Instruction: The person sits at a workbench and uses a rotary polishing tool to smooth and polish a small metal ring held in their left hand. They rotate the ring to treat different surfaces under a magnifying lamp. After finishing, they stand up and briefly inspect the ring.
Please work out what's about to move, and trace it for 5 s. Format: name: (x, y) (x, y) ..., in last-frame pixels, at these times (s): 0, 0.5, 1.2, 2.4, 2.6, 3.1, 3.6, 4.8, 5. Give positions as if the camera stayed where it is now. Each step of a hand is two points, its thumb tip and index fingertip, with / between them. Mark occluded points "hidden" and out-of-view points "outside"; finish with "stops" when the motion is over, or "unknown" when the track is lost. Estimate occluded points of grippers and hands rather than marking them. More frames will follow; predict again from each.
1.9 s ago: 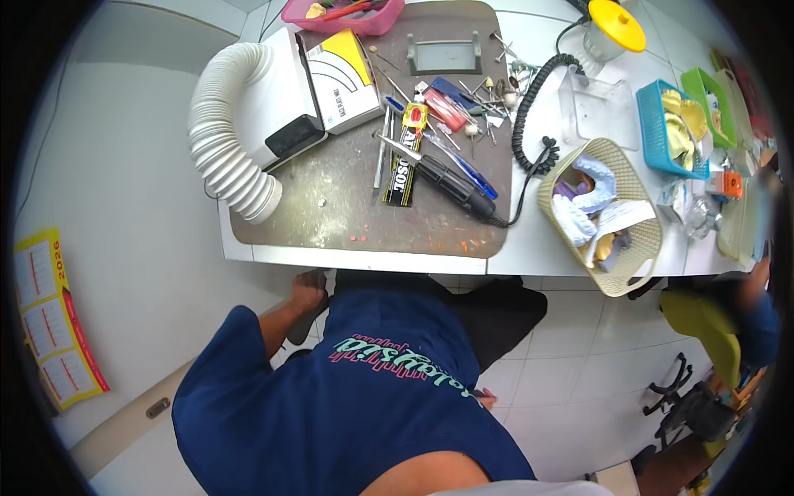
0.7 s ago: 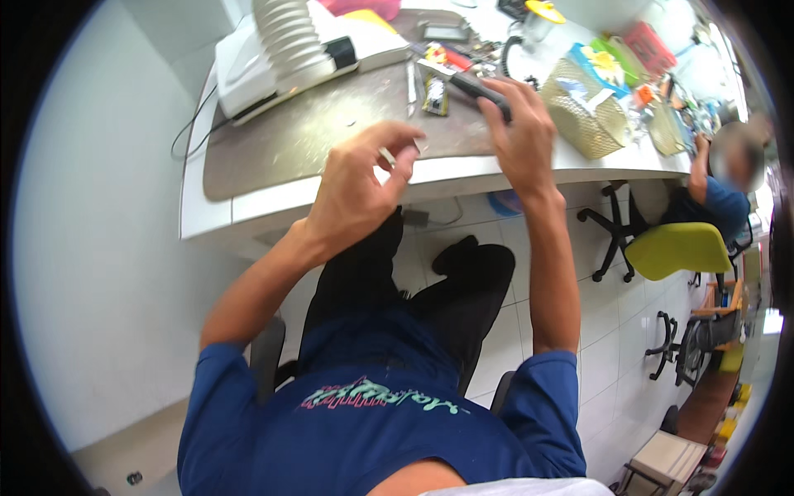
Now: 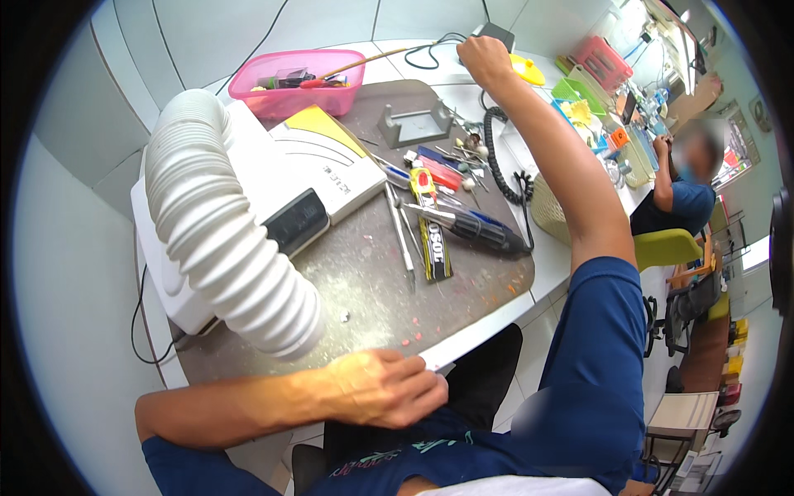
black rotary polishing handpiece: (474, 228) (474, 228) (474, 228) (454, 240) (441, 236) (409, 257) (405, 270) (378, 301) (376, 285)
small metal ring: (345, 317) (345, 317) (345, 317) (367, 290) (371, 285) (357, 277) (360, 284) (341, 312) (338, 316)
left hand: (429, 395)/(430, 383) (426, 390)/(433, 382) (429, 364)/(427, 358) (345, 318)/(341, 309) (365, 292)/(365, 284) (336, 280)/(348, 265) (342, 289)/(351, 276) (322, 320)/(329, 290) (322, 319)/(331, 290)
right hand: (472, 56)/(471, 57) (468, 57)/(467, 59) (548, 78)/(539, 65) (445, 245)/(442, 228) (427, 249)/(440, 233) (365, 312)/(428, 269) (364, 320)/(422, 275) (342, 341)/(393, 291) (341, 337)/(394, 289)

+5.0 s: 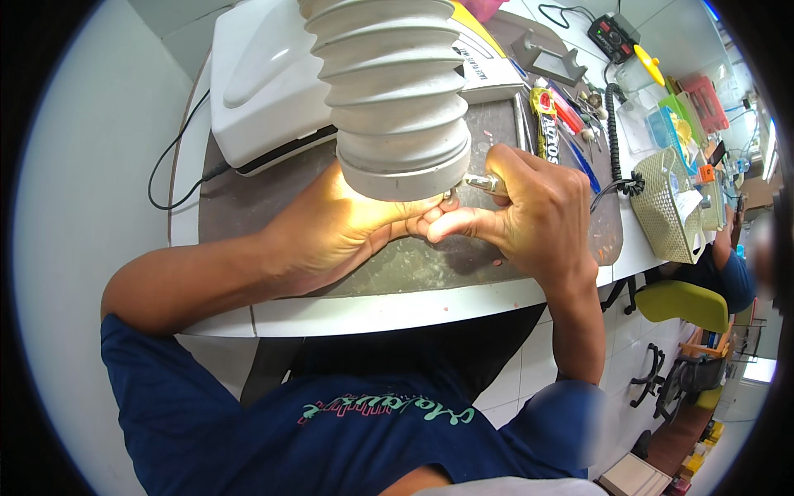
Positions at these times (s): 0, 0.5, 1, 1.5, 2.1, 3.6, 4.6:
black rotary polishing handpiece: (493, 185) (500, 197) (500, 198) (498, 199) (508, 197) (504, 194) (504, 204)
left hand: (427, 194)/(444, 167) (441, 199)/(448, 189) (437, 206)/(442, 193) (437, 210)/(440, 190) (437, 191)/(450, 170) (440, 202)/(437, 207) (440, 203)/(439, 210)
right hand: (428, 233)/(506, 200) (435, 239)/(510, 205) (436, 240)/(510, 202) (434, 245)/(509, 207) (439, 237)/(518, 203) (437, 250)/(517, 205) (438, 252)/(521, 208)

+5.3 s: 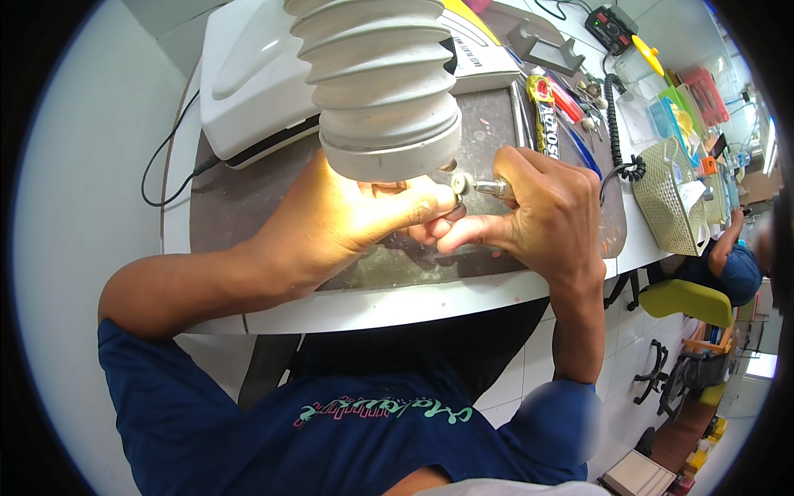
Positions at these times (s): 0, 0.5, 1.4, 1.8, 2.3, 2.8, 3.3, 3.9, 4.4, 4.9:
black rotary polishing handpiece: (500, 188) (504, 197) (513, 180) (522, 185) (521, 187) (521, 196) (515, 188) (506, 189) (501, 190) (505, 196)
small metal ring: (458, 200) (452, 193) (453, 188) (451, 185) (452, 190) (455, 190) (451, 178) (455, 189) (450, 189) (455, 199)
left hand: (440, 198)/(441, 183) (428, 198)/(436, 168) (434, 194)/(441, 171) (435, 192)/(442, 164) (435, 192)/(441, 167) (438, 189)/(444, 184) (439, 180)/(447, 170) (438, 198)/(444, 179) (435, 195)/(443, 165) (443, 204)/(435, 127)
right hand: (436, 246)/(516, 197) (437, 244)/(519, 198) (440, 233)/(523, 190) (448, 223)/(531, 192) (461, 201)/(526, 193) (464, 206)/(522, 193) (443, 232)/(525, 197) (439, 233)/(520, 198) (438, 231)/(519, 195) (440, 238)/(519, 198)

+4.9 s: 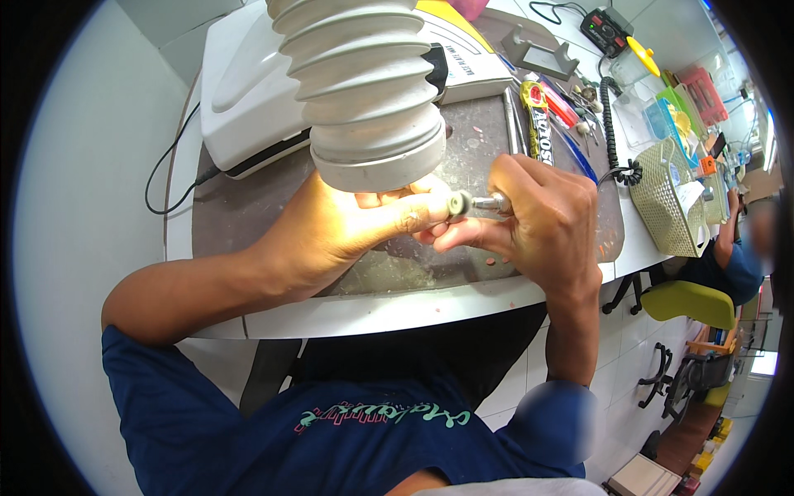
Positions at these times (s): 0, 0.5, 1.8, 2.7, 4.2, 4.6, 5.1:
left hand: (435, 213)/(428, 135) (441, 215)/(428, 126) (431, 209)/(435, 187) (436, 210)/(441, 187) (431, 214)/(441, 177) (429, 215)/(443, 182) (432, 194)/(443, 175)

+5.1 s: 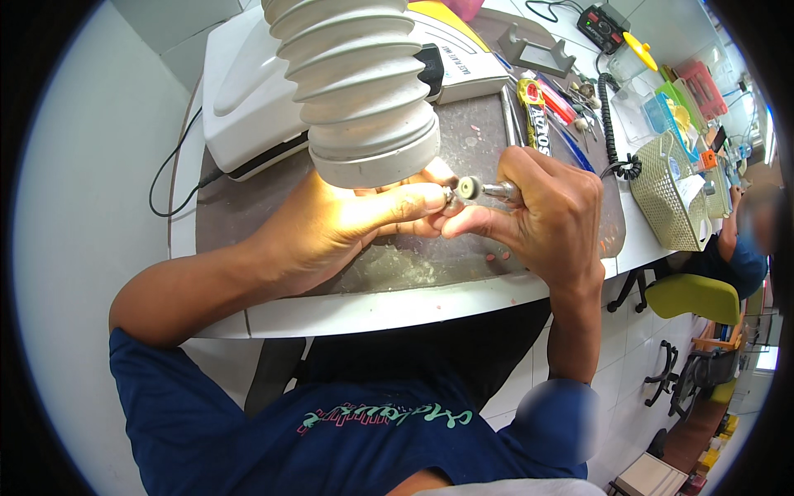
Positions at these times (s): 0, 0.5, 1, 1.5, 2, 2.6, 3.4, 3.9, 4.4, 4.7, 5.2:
black rotary polishing handpiece: (507, 191) (495, 203) (497, 190) (494, 205) (496, 193) (495, 191) (494, 207) (490, 214) (498, 197) (495, 204) (495, 218)
left hand: (430, 191)/(442, 172) (429, 201)/(441, 186) (430, 199)/(440, 187) (433, 206)/(441, 191) (434, 204)/(440, 190) (436, 211)/(427, 189) (437, 214)/(429, 189) (432, 216)/(429, 190) (433, 213)/(431, 194) (432, 213)/(431, 193) (429, 205)/(438, 182)
right hand: (442, 232)/(521, 197) (437, 241)/(511, 202) (437, 236)/(512, 198) (436, 244)/(510, 201) (436, 240)/(512, 203) (436, 240)/(512, 201) (433, 251)/(511, 207) (434, 253)/(512, 207) (439, 245)/(517, 204) stops

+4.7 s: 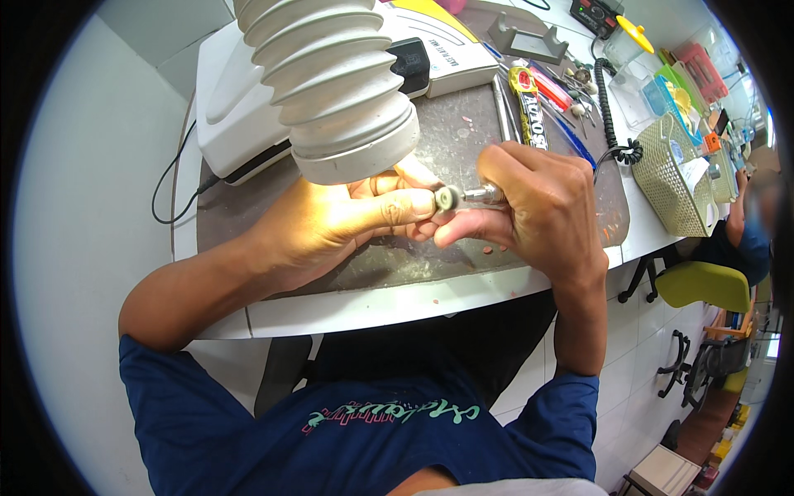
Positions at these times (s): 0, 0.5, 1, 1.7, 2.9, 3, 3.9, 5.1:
black rotary polishing handpiece: (489, 195) (489, 209) (517, 250) (521, 202) (504, 186) (503, 184) (494, 188) (493, 204)
left hand: (422, 207)/(421, 187) (418, 199)/(428, 175) (419, 191)/(431, 163) (420, 201)/(430, 170) (422, 193)/(430, 177) (423, 195)/(430, 175) (427, 199)/(436, 200) (427, 212)/(419, 196)
right hand: (432, 241)/(509, 195) (435, 244)/(506, 197) (454, 218)/(484, 182) (444, 231)/(525, 198) (436, 231)/(517, 189) (436, 232)/(516, 188) (433, 243)/(509, 193) (435, 254)/(510, 199)

